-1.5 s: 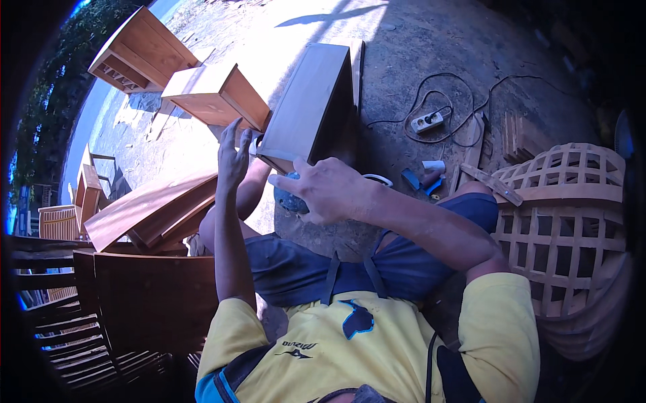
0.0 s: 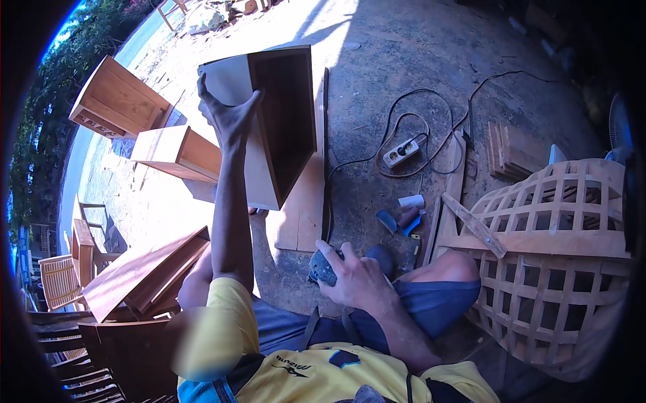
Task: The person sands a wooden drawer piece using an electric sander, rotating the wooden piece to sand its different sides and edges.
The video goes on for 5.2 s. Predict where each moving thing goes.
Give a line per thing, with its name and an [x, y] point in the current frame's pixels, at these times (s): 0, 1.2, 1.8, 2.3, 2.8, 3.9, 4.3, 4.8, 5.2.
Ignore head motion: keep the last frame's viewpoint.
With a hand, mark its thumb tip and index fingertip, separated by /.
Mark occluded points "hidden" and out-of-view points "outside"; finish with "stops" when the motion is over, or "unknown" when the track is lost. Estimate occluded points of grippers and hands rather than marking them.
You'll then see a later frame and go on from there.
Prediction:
wooden drawer with metal rail: [264, 123] [254, 189] [255, 190] [257, 192] [257, 196] [255, 196] [254, 194] [253, 202] [255, 196]
blue electric palm sander: [324, 268] [267, 120] [240, 251] [255, 206] [262, 130] [245, 244] [247, 250] [242, 178] [233, 221]
left hand: [257, 92]/[200, 75] [296, 234]/[232, 226] [297, 235]/[236, 227] stops
right hand: [322, 285]/[320, 242] [256, 117]/[255, 78] [249, 248]/[216, 214] [255, 208]/[238, 163] [254, 133]/[246, 93] [246, 238]/[218, 203] [252, 247]/[222, 209] [239, 178]/[218, 139] [234, 226]/[210, 189]

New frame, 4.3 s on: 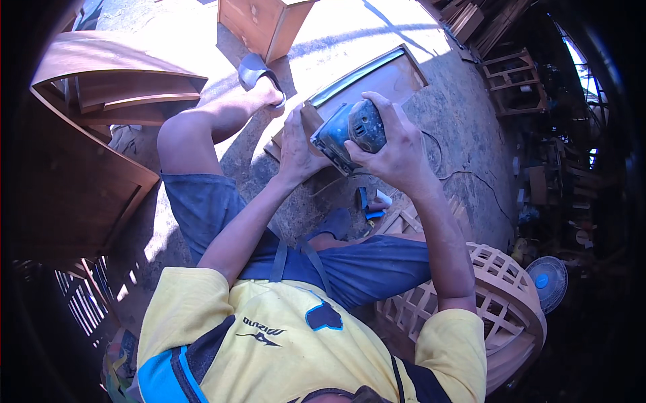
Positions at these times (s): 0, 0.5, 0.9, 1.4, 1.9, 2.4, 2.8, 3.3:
wooden drawer with metal rail: [356, 101] [348, 104] [353, 102] [353, 101] [350, 96] [348, 96] [341, 101] [349, 100]
blue electric palm sander: [349, 135] [381, 87] [364, 106] [410, 75] [416, 77] [383, 113] [381, 95] [368, 118]
left hand: [336, 156]/[299, 105] [335, 155]/[299, 104] [337, 156]/[301, 104] [331, 159]/[294, 109] [327, 158]/[287, 107] [323, 159]/[280, 107] [328, 157]/[288, 104] [334, 156]/[296, 104]
right hand: [356, 137]/[374, 91] [382, 85]/[400, 53] [360, 109]/[378, 70] [409, 76]/[424, 49] [414, 77]/[430, 53] [381, 118]/[397, 80] [381, 97]/[401, 66] [371, 121]/[391, 82]

